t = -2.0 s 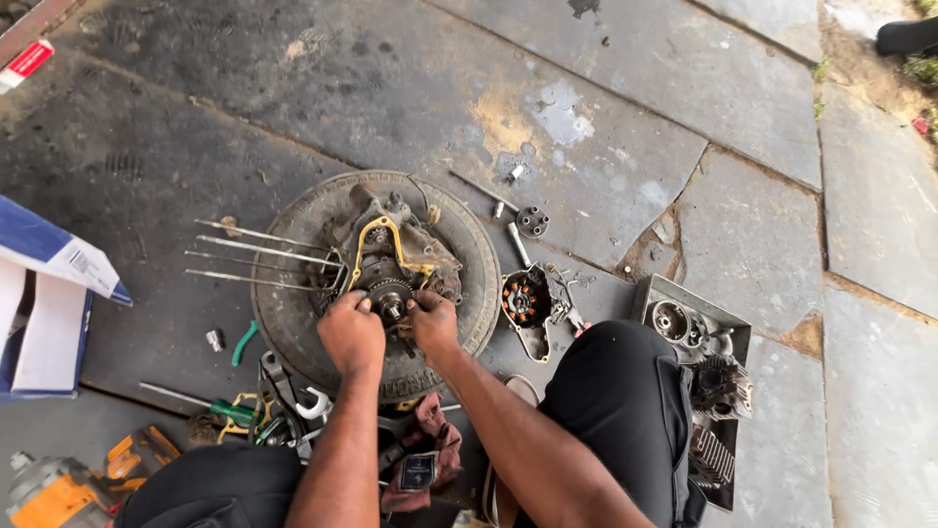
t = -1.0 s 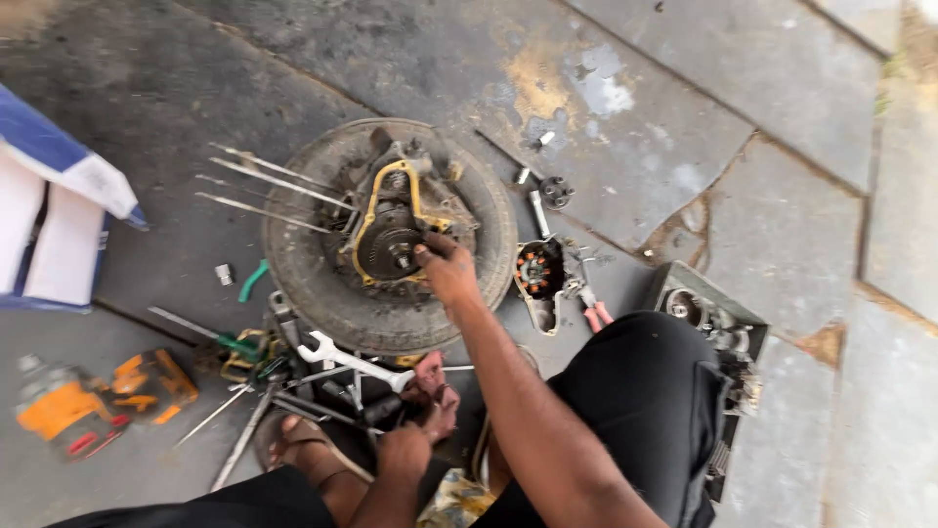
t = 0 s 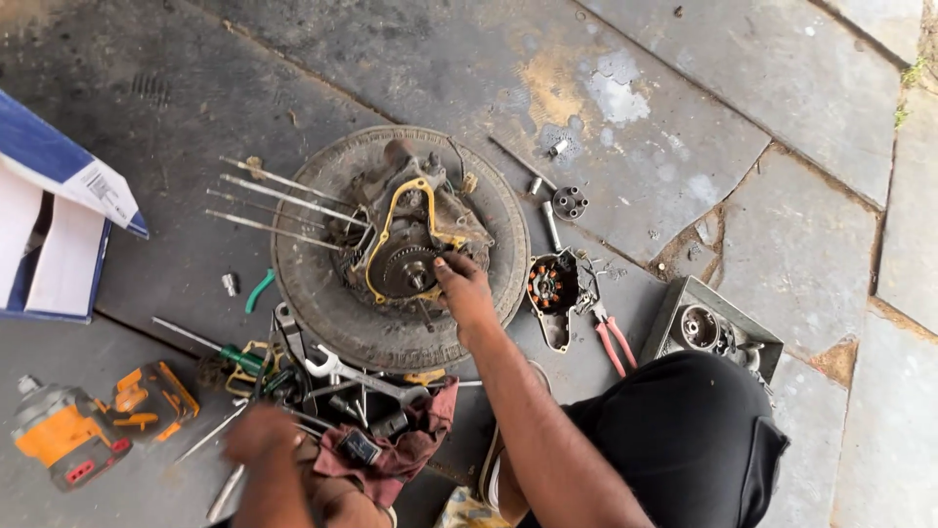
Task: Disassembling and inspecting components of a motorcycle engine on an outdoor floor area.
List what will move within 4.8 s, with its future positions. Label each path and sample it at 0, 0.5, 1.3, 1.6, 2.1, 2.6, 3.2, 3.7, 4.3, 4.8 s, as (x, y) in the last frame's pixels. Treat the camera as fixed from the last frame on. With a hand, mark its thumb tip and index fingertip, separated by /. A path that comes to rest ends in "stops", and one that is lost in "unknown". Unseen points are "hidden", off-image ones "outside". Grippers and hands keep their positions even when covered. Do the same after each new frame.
steel ball-peen hammer: (234, 477) (282, 385) (358, 290) (330, 290) (347, 292) (324, 288) (348, 295) (338, 284) stops
left hand: (286, 413)/(271, 421) (258, 420)/(243, 418) (340, 318)/(326, 308) (334, 315)/(324, 306) (340, 319)/(325, 305) (335, 314)/(323, 302) (341, 322)/(332, 302) (335, 315)/(324, 296) (334, 319)/(325, 306) (332, 317)/(315, 304)
right hand: (438, 263)/(440, 256) (443, 255)/(433, 267) (438, 240)/(408, 280) (433, 244)/(399, 278) stops

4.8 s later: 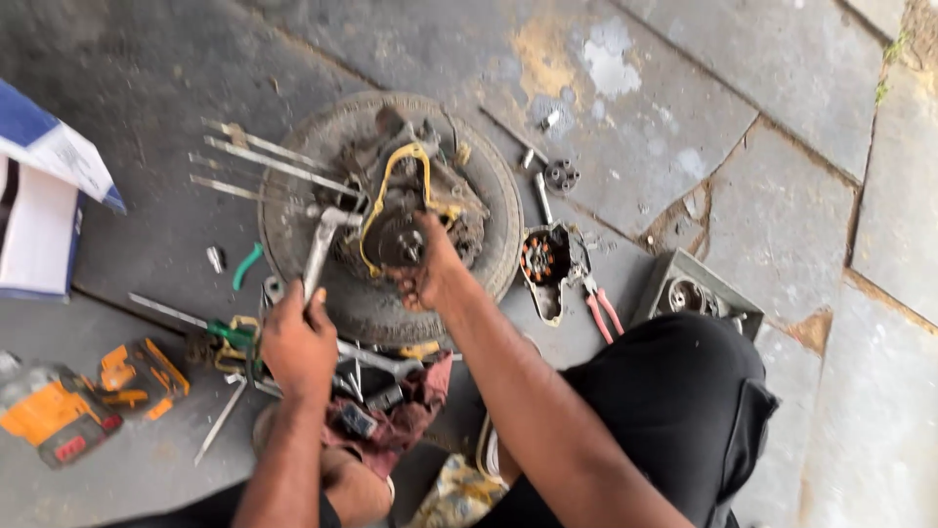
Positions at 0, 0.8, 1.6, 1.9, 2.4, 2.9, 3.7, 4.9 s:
steel ball-peen hammer: (318, 257) (338, 253) (321, 251) (296, 244) (311, 246) (363, 229) (438, 251) (423, 245)
left hand: (313, 292)/(294, 278) (330, 291)/(315, 272) (316, 282)/(303, 267) (317, 286)/(306, 268) (308, 282)/(293, 265) (357, 288)/(339, 255) (453, 277)/(470, 293) (438, 268)/(456, 291)
right hand: (418, 210)/(386, 251) (425, 204)/(374, 239) (420, 210)/(380, 247) (418, 211)/(382, 246) (419, 210)/(383, 245) (430, 214)/(382, 247) (437, 227)/(394, 278) (424, 272)/(447, 272)

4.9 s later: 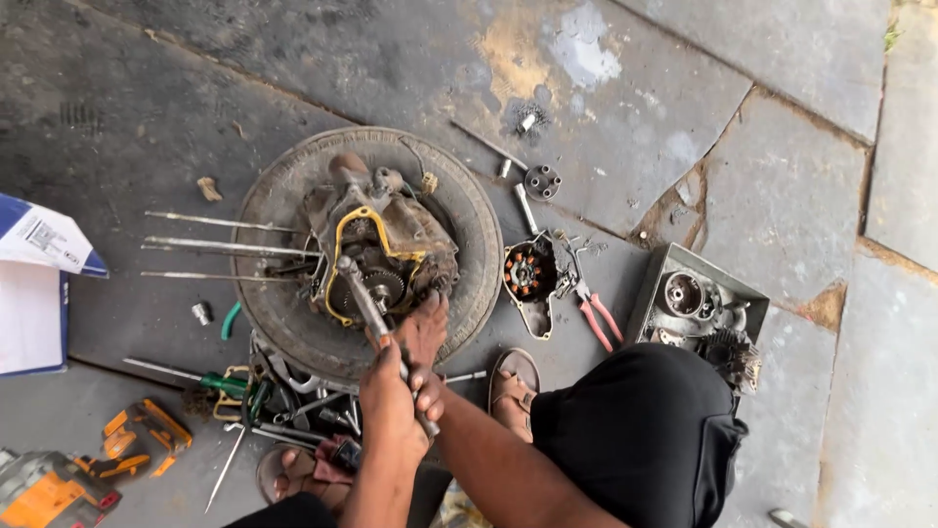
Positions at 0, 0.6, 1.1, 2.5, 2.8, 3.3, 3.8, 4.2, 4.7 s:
engine crankcase with yellow gasket and long studs: (375, 252) (369, 260) (367, 288) stops
steel ball-peen hammer: (369, 311) (363, 315) (356, 347) (290, 389) (313, 415) (343, 428) (318, 438) (268, 387) (231, 361)
dark red rag: (337, 459) (337, 459) (337, 459) (414, 440) (403, 453) (405, 443) (388, 472) (413, 459) (426, 453)
small black square box: (347, 455) (347, 455) (347, 455) (347, 455) (359, 434) (377, 404) (357, 428) hidden hidden
green-handled screwdriver: (198, 378) (198, 378) (198, 378) (198, 378) (198, 378) (198, 378) (198, 378) (198, 378) (226, 375)
left hand: (386, 334)/(406, 355) (382, 331)/(401, 339) (374, 375)/(395, 398) (337, 395)/(343, 404) (357, 415)/(356, 420) (385, 423)/(373, 415) (375, 421)/(374, 420) (305, 390)/(294, 409) (277, 380)/(266, 395)
right hand: (398, 305)/(424, 299) (371, 326)/(423, 307) (367, 344)/(431, 311) (391, 445)/(412, 405) (421, 388)/(423, 400) (402, 382)/(396, 388) (383, 408)/(372, 435) (418, 402)/(431, 415) (387, 436)/(402, 426)

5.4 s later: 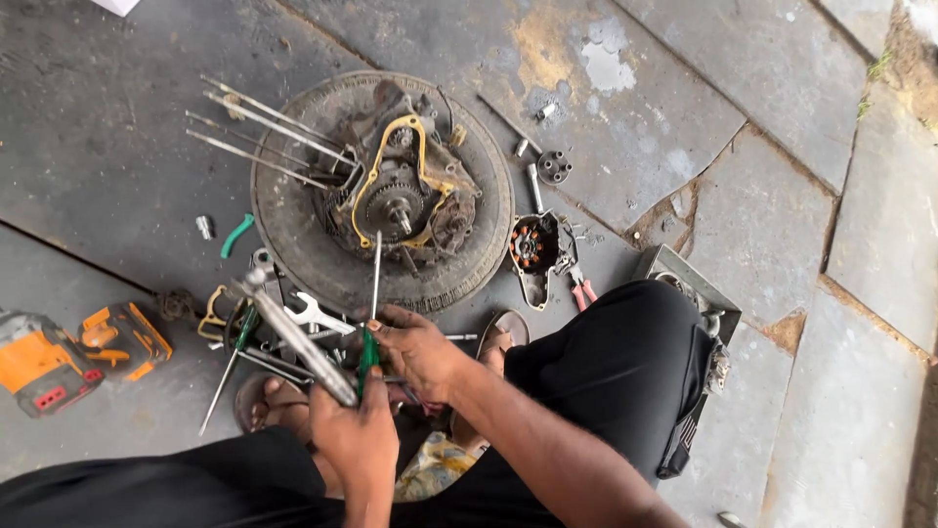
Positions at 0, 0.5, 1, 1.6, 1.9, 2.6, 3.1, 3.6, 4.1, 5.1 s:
steel ball-peen hammer: (299, 340) (308, 337) (325, 336) (328, 331) (351, 458) (437, 502) (388, 478) (382, 468) (416, 385) (382, 447)
green-handled screwdriver: (372, 320) (382, 306) (390, 299) (387, 298) (398, 292) (416, 294) (400, 297) (397, 295) (400, 288) (388, 296)
left hand: (374, 367)/(358, 365) (393, 361)/(369, 369) (405, 355)/(382, 362) (406, 354)/(382, 358) (416, 433)/(395, 409) (405, 431)/(397, 461) (408, 436)/(386, 448) (407, 436)/(370, 438) (409, 422)/(405, 441) (401, 423)/(385, 425)
right hand: (377, 319)/(367, 314) (383, 310)/(362, 306) (394, 302)/(373, 293) (395, 300)/(372, 293) (408, 290)/(394, 291) (426, 286)/(412, 296) (413, 299)/(404, 298) (411, 295)/(402, 294) (418, 283)/(407, 289) (401, 293)/(392, 296)

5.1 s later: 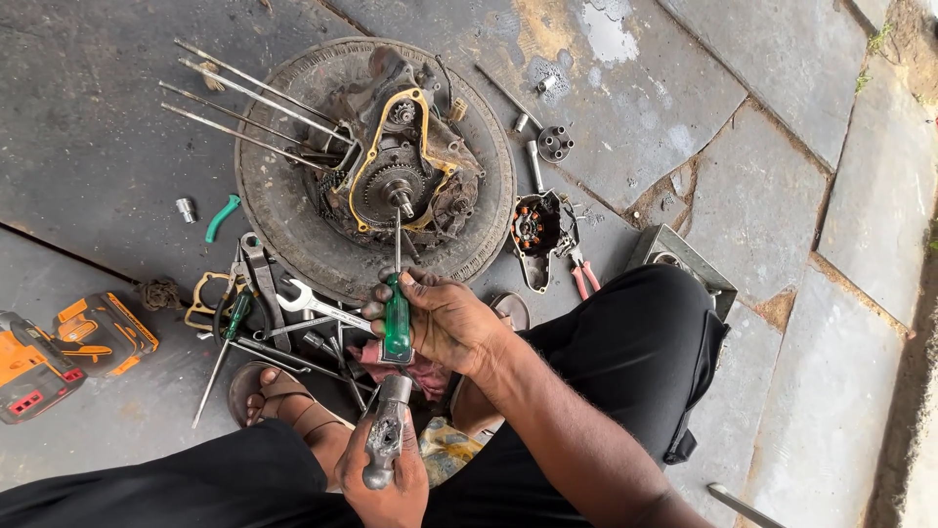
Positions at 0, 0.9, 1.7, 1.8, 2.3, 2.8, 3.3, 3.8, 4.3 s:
steel ball-peen hammer: (385, 436) (406, 373) (349, 435) (350, 434) (356, 429) (385, 401) (416, 509) (422, 398) (420, 388)
green-handled screwdriver: (397, 282) (405, 272) (401, 283) (401, 283) (401, 281) (411, 271) (410, 271) (416, 275) (411, 262)
left hand: (405, 412)/(388, 413) (410, 412)/(405, 424) (390, 414)/(392, 428) (391, 415)/(390, 422) (394, 414)/(385, 408) (396, 417)/(388, 412) (401, 416)/(402, 446) (404, 403)/(402, 431) (385, 408)/(379, 430)
right hand: (405, 276)/(395, 279) (415, 271)/(399, 281) (410, 279)/(394, 287) (409, 278)/(393, 288) (408, 277)/(395, 283) (421, 269)/(410, 273) (425, 269)/(415, 272) (426, 277)/(415, 280) (428, 259)/(413, 268)

